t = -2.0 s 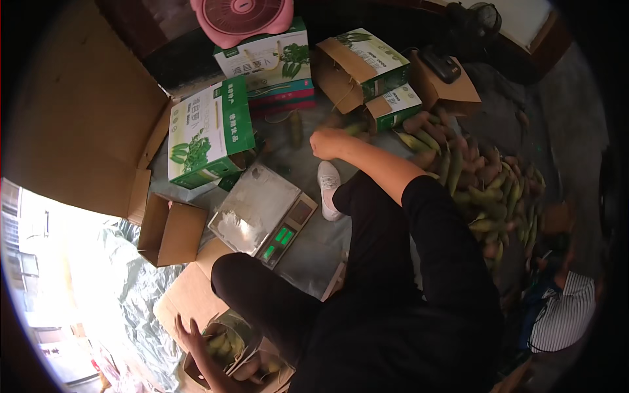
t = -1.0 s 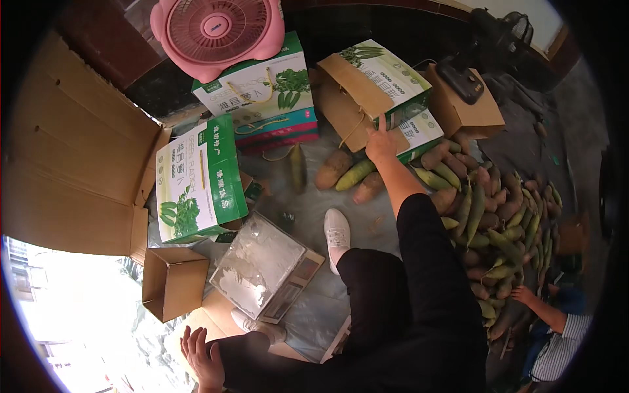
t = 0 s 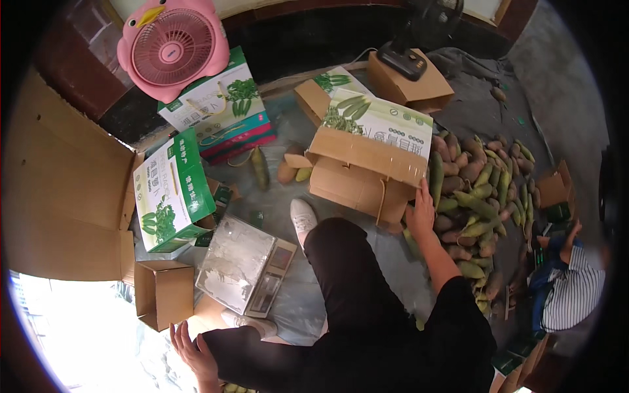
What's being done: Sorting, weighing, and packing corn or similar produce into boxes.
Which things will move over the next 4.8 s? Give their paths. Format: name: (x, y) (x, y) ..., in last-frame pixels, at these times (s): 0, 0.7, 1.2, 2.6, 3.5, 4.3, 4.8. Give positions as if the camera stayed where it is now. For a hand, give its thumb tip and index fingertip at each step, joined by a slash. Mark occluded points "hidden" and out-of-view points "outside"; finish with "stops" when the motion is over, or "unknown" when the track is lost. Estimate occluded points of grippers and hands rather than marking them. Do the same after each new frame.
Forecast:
green and white carton with rope handles: (371, 155) (383, 176) (377, 178) (248, 282) (234, 297) (231, 269) (230, 270)
left hand: (197, 336)/(184, 323) (192, 346)/(179, 335) (192, 342)/(179, 332) (284, 349)/(280, 337) (226, 340)/(222, 334) (232, 316)/(225, 307) (231, 317)/(224, 311)
right hand: (413, 208)/(420, 186) (408, 215)/(409, 200) (402, 182)/(402, 160) (265, 290)/(266, 264) (269, 333)/(259, 323) (436, 234)/(440, 230) (424, 248)/(435, 233)

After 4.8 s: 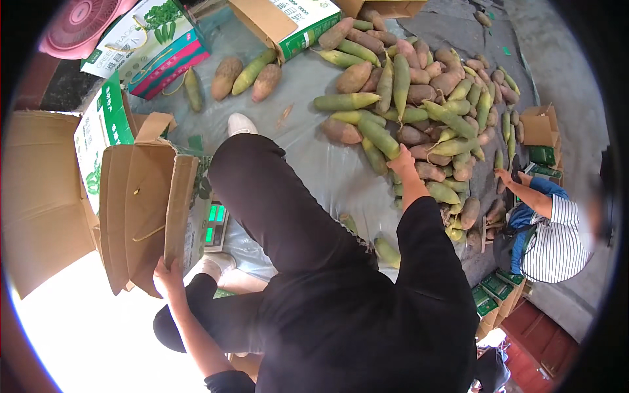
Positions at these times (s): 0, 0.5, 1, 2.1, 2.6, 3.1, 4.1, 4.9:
green and white carton with rope handles: (155, 211) (151, 210) (138, 209) (136, 212) (142, 216) (154, 207) (153, 218) (141, 214)
green radish with yellowish tip: (378, 138) (376, 143) (378, 150) (141, 247) hidden hidden hidden (159, 209)
short green radish: (374, 156) (374, 156) (374, 156) (374, 156) (374, 156) (374, 156) (363, 148) (359, 159)
left hand: (175, 261)/(169, 256) (172, 263)/(169, 259) (170, 255)/(164, 250) (170, 259)/(161, 250) (172, 257)/(164, 252) (171, 249)/(166, 246) (163, 263)/(155, 259) (172, 260)/(166, 256)
right hand: (388, 162)/(401, 145) (375, 164)/(388, 158) (391, 167)/(401, 156) (149, 223)/(141, 217) (132, 193)/(121, 181) (396, 151)/(395, 146) (359, 171)/(375, 164) (359, 179)/(362, 177)

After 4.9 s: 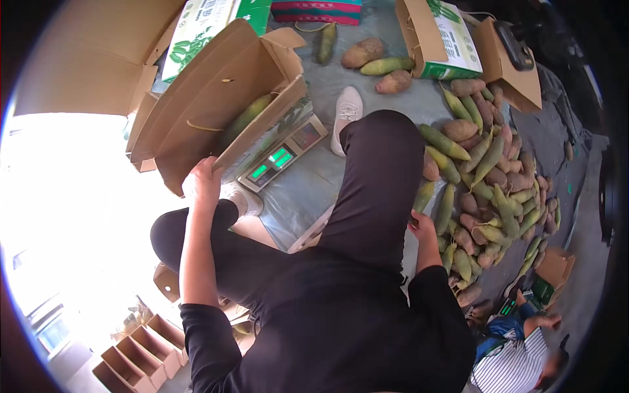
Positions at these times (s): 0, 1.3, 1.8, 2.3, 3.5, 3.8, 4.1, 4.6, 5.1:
short green radish: (424, 195) (232, 88) hidden hidden hidden (282, 92) stops
brown oblong root vegetable: (429, 165) (429, 165) (429, 165) (416, 186) hidden hidden (423, 114) (226, 84) hidden
right hand: (412, 211)/(413, 210) (282, 78)/(267, 70) (384, 66)/(381, 47) (434, 197)/(437, 184) (400, 195)/(402, 184) (414, 190)/(416, 182) (427, 134)/(432, 114) (257, 95)/(238, 66) (212, 132)/(205, 110)

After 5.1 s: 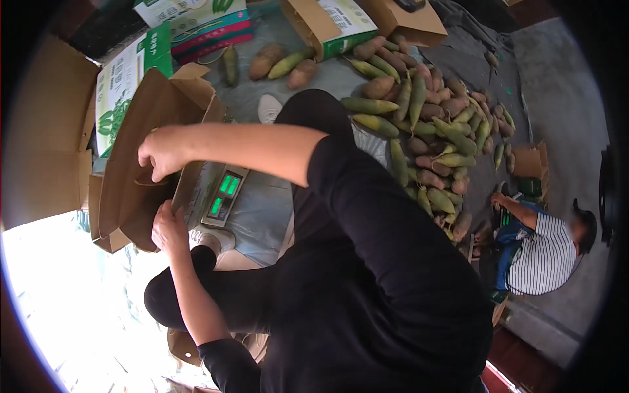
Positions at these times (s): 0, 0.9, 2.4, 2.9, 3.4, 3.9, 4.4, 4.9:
slender green radish: (398, 162) (395, 161) (369, 143) (384, 147) (369, 94) (176, 68) (201, 138) (201, 138)
left hand: (179, 209)/(171, 202) (172, 217)/(163, 212) (171, 219)/(161, 215) (175, 215)/(170, 211) (181, 210)/(176, 204) (182, 213)/(177, 208) (178, 211)/(170, 204) (173, 213)/(164, 209)
right hand: (157, 180)/(145, 164) (400, 178)/(402, 175) (370, 143)/(368, 132) (367, 158)/(364, 152) (378, 98)/(382, 89) (227, 21)/(225, 10) (273, 58)/(271, 48) (395, 163)/(397, 160)

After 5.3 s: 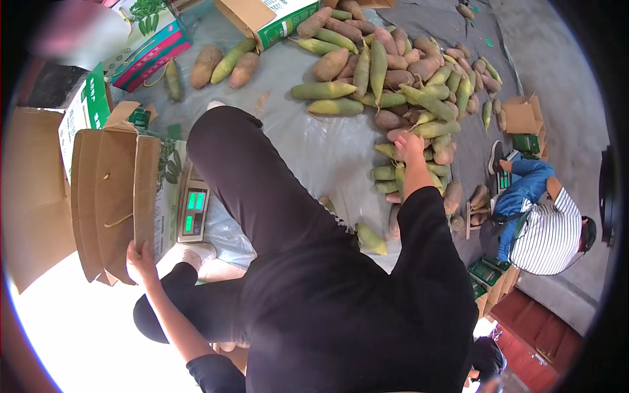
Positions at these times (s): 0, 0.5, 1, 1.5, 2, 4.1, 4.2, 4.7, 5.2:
green and white carton with rope handles: (126, 201) (131, 198) (137, 175) (120, 199) (117, 199) (119, 199) (120, 199) (127, 195) (128, 192)
pale green tapered radish: (435, 129) (438, 129) (460, 130) (382, 117) (106, 121) hidden hidden hidden hidden
plump green radish: hidden hidden hidden hidden hidden (427, 178) (428, 179) (427, 180) (416, 155)
left hand: (144, 244)/(137, 241) (147, 243)/(141, 241) (167, 223)/(161, 219) (152, 239)/(146, 234) (151, 239)/(146, 235) (145, 242)/(137, 240) (145, 241)/(137, 240) (146, 241)/(139, 241) (148, 242)/(143, 240)
right hand: (404, 131)/(411, 131) (407, 129)/(405, 130) (449, 130)/(448, 129) (397, 101)/(388, 101) (150, 72)/(160, 75) (408, 171)/(408, 167) (409, 172)/(409, 167) (410, 174)/(409, 171) (405, 158)/(405, 153)

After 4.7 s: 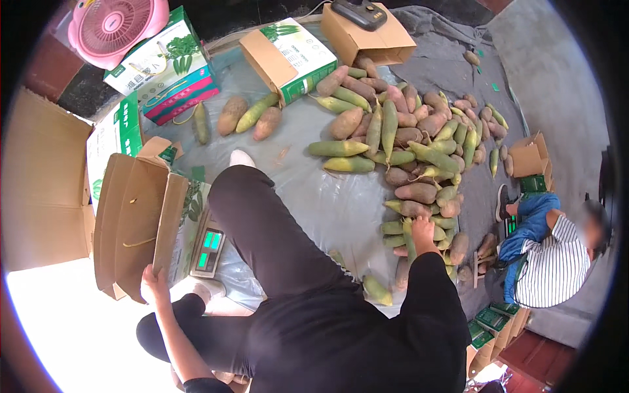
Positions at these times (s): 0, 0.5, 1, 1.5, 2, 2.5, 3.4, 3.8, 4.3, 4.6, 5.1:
plump green radish: (432, 232) (422, 209) (357, 138) (124, 194) (112, 238) hidden hidden hidden hidden hidden hidden
long green radish: (337, 148) (337, 148) (337, 148) (337, 148) (337, 148) (337, 148) (337, 148) (334, 150) (321, 159) (323, 157) (189, 142)
right hand: (416, 228)/(416, 225) (411, 212)/(411, 207) (380, 140)/(389, 119) (125, 184)/(129, 161) (120, 241)/(113, 232) (136, 195)/(132, 181) (363, 161)/(377, 146) (361, 156)/(370, 154) (345, 166)/(351, 164) (347, 152)/(355, 151) (243, 107)/(250, 97)

